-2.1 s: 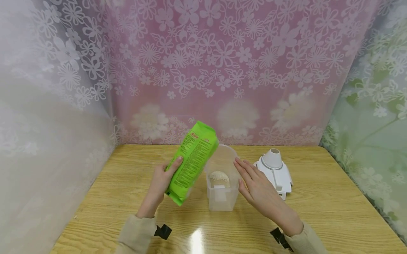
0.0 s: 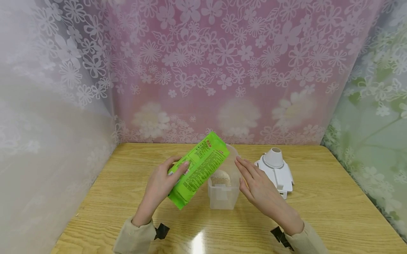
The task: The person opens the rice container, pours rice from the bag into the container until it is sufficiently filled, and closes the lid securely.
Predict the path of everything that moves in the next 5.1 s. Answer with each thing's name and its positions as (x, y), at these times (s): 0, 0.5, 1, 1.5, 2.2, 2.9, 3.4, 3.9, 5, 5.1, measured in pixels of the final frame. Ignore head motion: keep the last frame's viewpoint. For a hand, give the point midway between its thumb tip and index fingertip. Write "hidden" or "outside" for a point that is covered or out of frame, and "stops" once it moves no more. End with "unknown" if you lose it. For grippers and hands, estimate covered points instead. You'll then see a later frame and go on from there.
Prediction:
left hand: (191, 160) (192, 160) (194, 159) (195, 158) (196, 157) (198, 156) (199, 154) (201, 153) (205, 154) (205, 154)

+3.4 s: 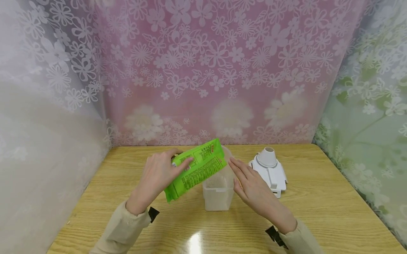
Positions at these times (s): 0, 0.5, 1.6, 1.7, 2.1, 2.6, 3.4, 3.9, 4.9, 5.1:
green rice bag: (195, 169) (195, 168) (196, 167) (197, 167) (197, 167) (197, 167) (199, 167) (199, 166) (201, 162) (202, 162)
left hand: (192, 156) (194, 155) (198, 155) (198, 155) (199, 155) (199, 157) (202, 158) (203, 156) stops

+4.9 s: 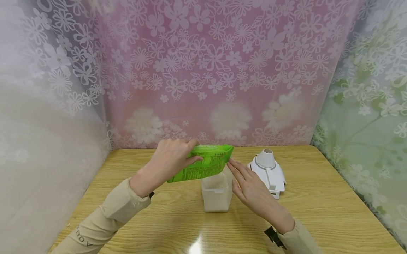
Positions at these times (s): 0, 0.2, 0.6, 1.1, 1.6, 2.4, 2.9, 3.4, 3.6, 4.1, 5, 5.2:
green rice bag: (200, 163) (200, 163) (201, 160) (202, 158) (203, 158) (203, 157) (203, 157) (203, 158) (203, 159) (201, 160) (192, 154) (193, 156)
left hand: (203, 155) (203, 155) (202, 153) (202, 151) (203, 150) (203, 149) (203, 150) (204, 151) (203, 151) (203, 153) (195, 142) (192, 143)

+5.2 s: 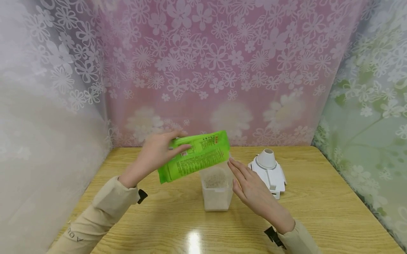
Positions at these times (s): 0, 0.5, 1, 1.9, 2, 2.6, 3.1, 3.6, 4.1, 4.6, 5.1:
green rice bag: (194, 155) (192, 159) (191, 163) (190, 167) (188, 167) (180, 161) (165, 157) (162, 167) (158, 173) stops
left hand: (194, 142) (186, 147) (184, 152) (184, 166) (182, 165) (174, 161) (160, 159) (155, 168) (154, 173) (150, 173) (152, 165)

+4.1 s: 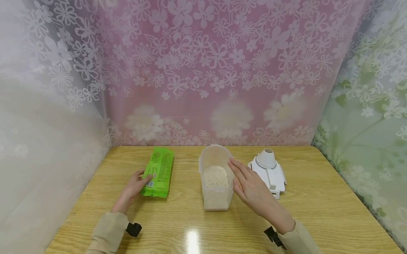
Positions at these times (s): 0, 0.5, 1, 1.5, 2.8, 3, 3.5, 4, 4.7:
left hand: (154, 172) (150, 172) (152, 164) (164, 160) (212, 170) stops

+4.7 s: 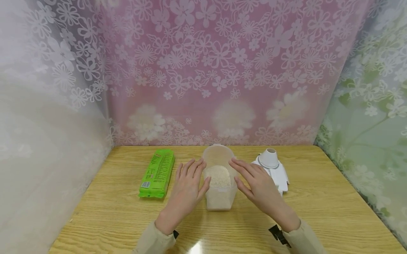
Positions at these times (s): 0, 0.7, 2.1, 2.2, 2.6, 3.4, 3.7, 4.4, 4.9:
white container lid with cup: (272, 170) (272, 170) (267, 171) (267, 170) (266, 165) (262, 162) (262, 161) (260, 160) (253, 163)
right hand: (236, 170) (268, 161) (280, 172) (280, 171) (281, 166) (279, 165) (281, 165) (281, 166) (274, 167)

